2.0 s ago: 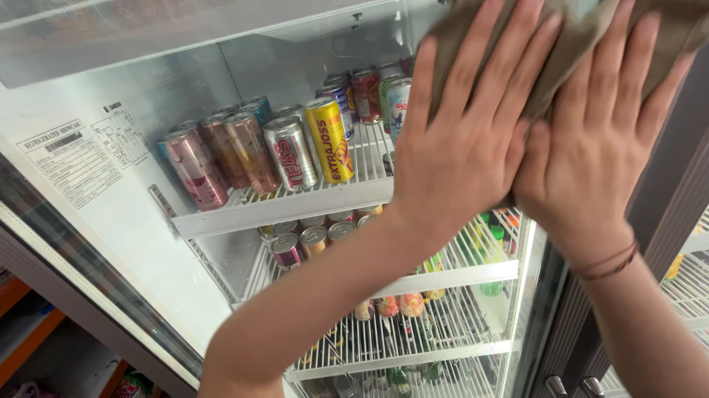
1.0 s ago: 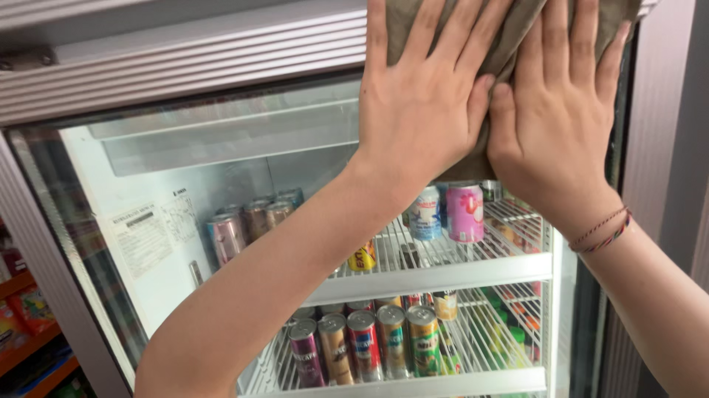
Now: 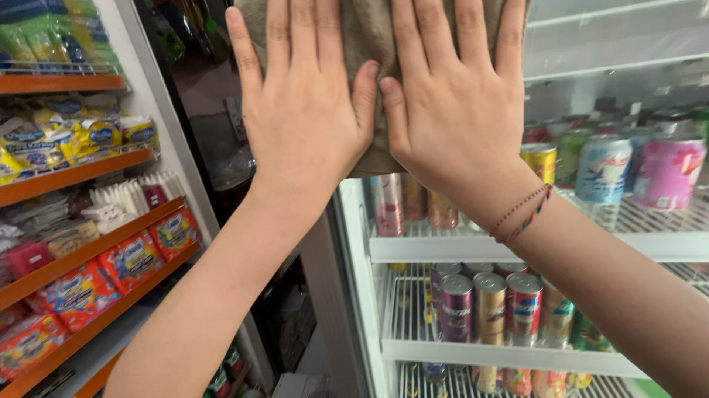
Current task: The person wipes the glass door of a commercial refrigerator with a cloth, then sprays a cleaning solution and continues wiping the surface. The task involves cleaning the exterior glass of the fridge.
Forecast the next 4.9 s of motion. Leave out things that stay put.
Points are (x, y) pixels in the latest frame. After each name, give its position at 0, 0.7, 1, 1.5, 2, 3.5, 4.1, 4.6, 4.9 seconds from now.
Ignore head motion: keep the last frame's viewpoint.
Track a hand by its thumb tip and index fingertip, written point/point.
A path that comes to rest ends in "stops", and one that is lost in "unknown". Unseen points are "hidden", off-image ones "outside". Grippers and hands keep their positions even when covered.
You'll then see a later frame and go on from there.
olive-grey cleaning cloth: (374, 55) (412, 316) (413, 315) (456, 205) (500, 299) outside outside outside outside
left hand: (372, 60)/outside (396, 341)/(359, 299) (403, 343)/(366, 302) (436, 188)/(413, 158) (500, 314)/(499, 268) outside outside outside outside
right hand: (388, 80)/outside (418, 343)/(440, 298) (414, 338)/(442, 288) (483, 211)/(492, 174) (513, 330)/(517, 279) outside outside outside outside

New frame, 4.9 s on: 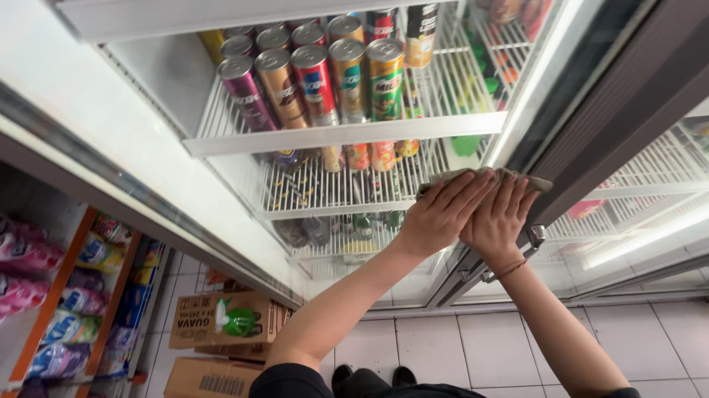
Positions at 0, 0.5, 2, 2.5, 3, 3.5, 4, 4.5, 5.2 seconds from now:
olive-grey cleaning cloth: (487, 184) (465, 77) (214, 124) (204, 211) (209, 227) (219, 224) (206, 202) (253, 246) (300, 274)
left hand: (485, 200)/(503, 168) (433, 100)/(447, 59) (207, 148)/(196, 115) (205, 219)/(190, 195) (208, 240)/(190, 219) (213, 238)/(196, 215) (199, 209)/(182, 185) (248, 255)/(233, 239) (297, 278)/(287, 267)
right hand: (470, 197)/(500, 166) (435, 100)/(490, 41) (214, 151)/(222, 100) (216, 221)/(210, 192) (224, 234)/(224, 212) (234, 237)/(234, 209) (230, 220)/(225, 192) (270, 256)/(266, 238) (312, 280)/(307, 267)

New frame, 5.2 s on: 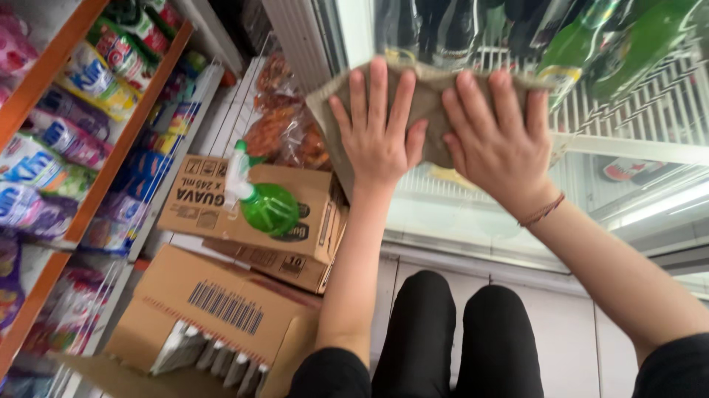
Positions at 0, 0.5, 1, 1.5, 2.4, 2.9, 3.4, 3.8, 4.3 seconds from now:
olive-grey cleaning cloth: (430, 111) (434, 115) outside hidden hidden hidden outside outside outside
left hand: (419, 120)/(405, 79) (434, 124)/(401, 84) outside unknown
right hand: (451, 136)/(454, 94) (444, 133)/(460, 90) outside unknown

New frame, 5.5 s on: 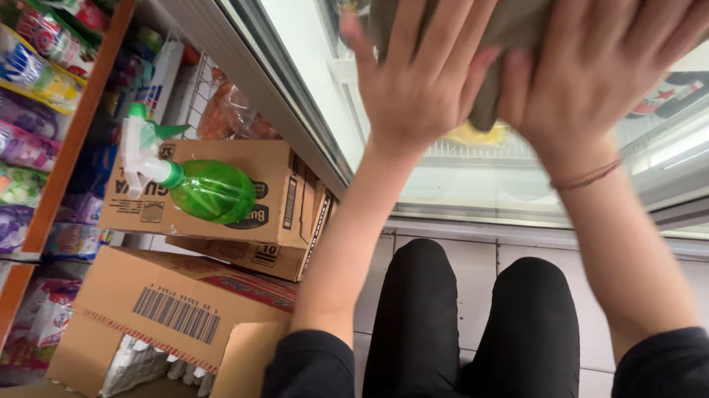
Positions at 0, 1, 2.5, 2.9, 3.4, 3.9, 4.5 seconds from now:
olive-grey cleaning cloth: (504, 28) (371, 70) (383, 211) (382, 208) (403, 136) (416, 203) (466, 186)
left hand: (480, 54)/(475, 9) (346, 71)/(313, 43) (377, 210)/(351, 204) (394, 211)/(367, 206) (461, 181)/(459, 155) (440, 209)/(446, 200) (492, 180)/(445, 161)
right hand: (539, 69)/(572, 3) (389, 93)/(378, 49) (399, 217)/(382, 203) (407, 224)/(393, 206) (495, 230)/(489, 215) (510, 235)/(503, 224) (523, 236)/(516, 222)

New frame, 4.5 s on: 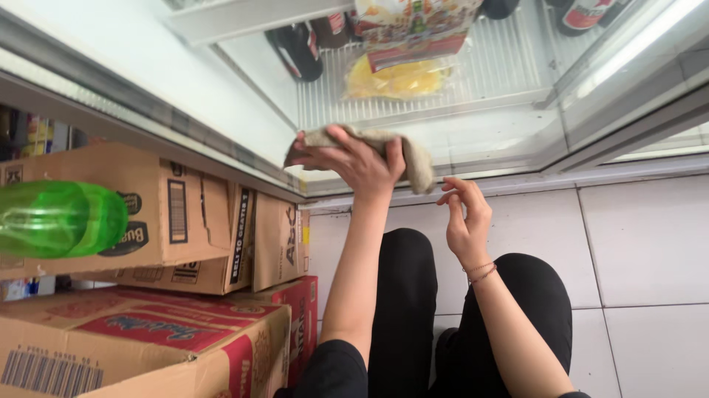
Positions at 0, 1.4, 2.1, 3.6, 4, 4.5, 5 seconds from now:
olive-grey cleaning cloth: (366, 149) (439, 104) outside (522, 176) (576, 118) (484, 161) (394, 185)
left hand: (399, 135)/(329, 122) (466, 99)/(451, 51) outside (546, 182)/(579, 172) (601, 139)/(625, 93) (495, 155)/(523, 143) (422, 193)/(406, 167)
right hand: (456, 193)/(446, 179) (570, 188)/(563, 172) (667, 182)/(657, 158) (670, 226)/(657, 205) (617, 207)/(601, 189) (577, 209)/(558, 192) (521, 215)/(504, 199)

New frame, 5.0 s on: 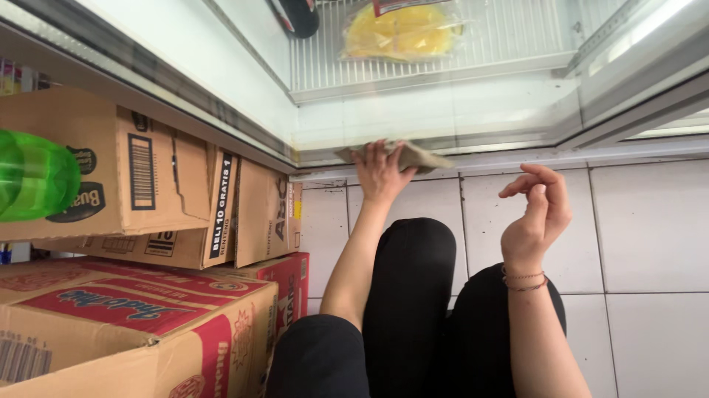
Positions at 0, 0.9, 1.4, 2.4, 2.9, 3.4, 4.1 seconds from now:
olive-grey cleaning cloth: (393, 155) (306, 159) (232, 125) (105, 199) outside outside hidden
left hand: (424, 165)/(407, 134) (318, 143)/(268, 138) (268, 104)/(189, 91) outside/(36, 199) outside outside unknown
right hand: (539, 186)/(520, 167) (426, 179)/(411, 170) (373, 182)/(359, 176) (182, 153)/(160, 162) outside outside unknown

